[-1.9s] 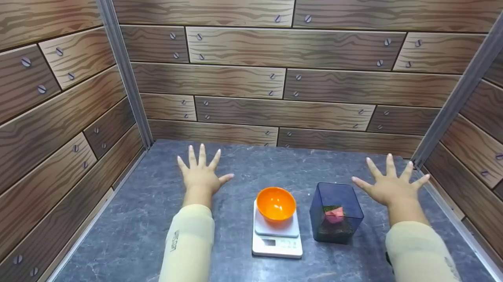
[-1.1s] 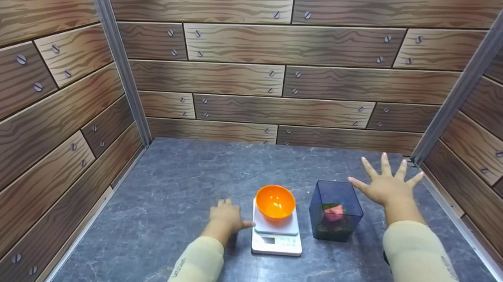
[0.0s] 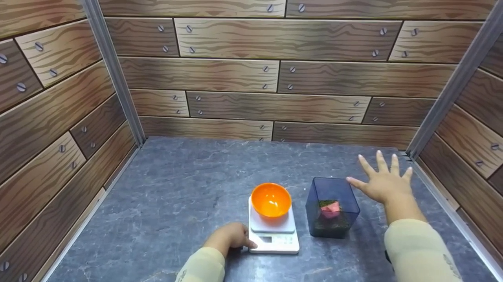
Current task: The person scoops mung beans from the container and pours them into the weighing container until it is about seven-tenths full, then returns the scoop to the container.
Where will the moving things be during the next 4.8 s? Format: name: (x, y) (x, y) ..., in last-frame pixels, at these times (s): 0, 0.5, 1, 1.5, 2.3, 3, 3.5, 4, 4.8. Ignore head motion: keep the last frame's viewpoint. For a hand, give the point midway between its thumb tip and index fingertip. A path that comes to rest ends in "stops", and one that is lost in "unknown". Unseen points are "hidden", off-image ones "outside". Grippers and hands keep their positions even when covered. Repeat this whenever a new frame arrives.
right hand: (357, 170) (338, 179) (332, 209) (346, 203) (341, 207) (337, 210) (344, 207) (344, 208) unknown

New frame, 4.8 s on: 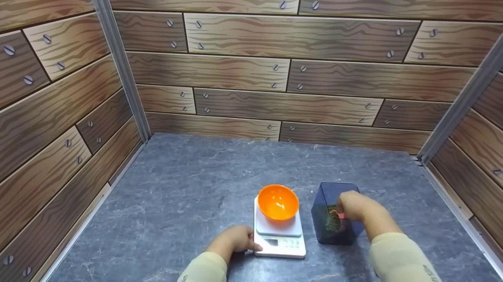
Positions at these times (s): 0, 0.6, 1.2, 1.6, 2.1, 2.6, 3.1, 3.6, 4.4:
pink plastic scoop: (337, 214) (333, 213) (336, 209) (341, 207) (344, 205) (344, 204) (338, 193) (315, 194) (306, 197)

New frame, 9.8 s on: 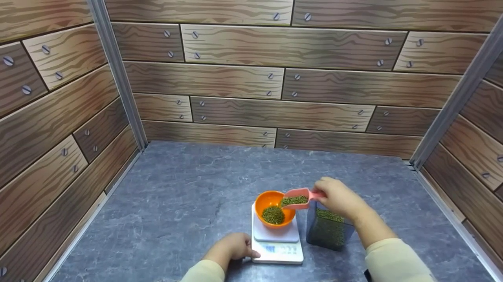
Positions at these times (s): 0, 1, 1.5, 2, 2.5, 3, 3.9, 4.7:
pink plastic scoop: (299, 199) (297, 199) (296, 198) (295, 196) (294, 195) (328, 181) (329, 212) (334, 217)
right hand: (318, 200) (316, 199) (314, 198) (312, 197) (312, 195) (346, 182) (336, 210) (340, 215)

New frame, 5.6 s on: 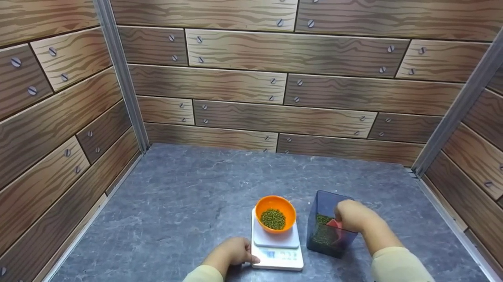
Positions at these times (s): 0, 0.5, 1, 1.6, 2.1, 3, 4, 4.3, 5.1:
pink plastic scoop: (334, 227) (328, 227) (326, 226) (327, 226) (331, 223) (334, 220) (340, 216) (340, 216) (339, 205)
right hand: (346, 225) (339, 226) (340, 226) (339, 225) (343, 223) (351, 220) (361, 219) (361, 221) (361, 211)

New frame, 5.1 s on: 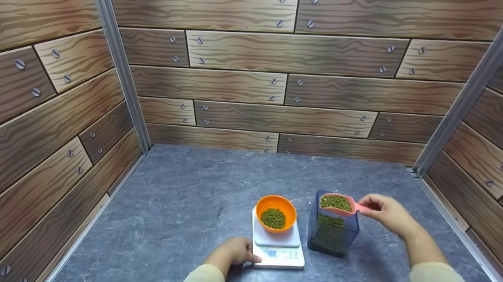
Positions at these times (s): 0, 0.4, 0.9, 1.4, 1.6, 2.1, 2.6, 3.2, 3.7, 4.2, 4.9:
pink plastic scoop: (340, 204) (327, 198) (310, 198) (306, 200) (306, 201) (305, 200) (304, 201) (301, 202) stops
right hand: (361, 210) (348, 203) (331, 201) (327, 203) (326, 203) (326, 202) (323, 203) (321, 203) (318, 203) stops

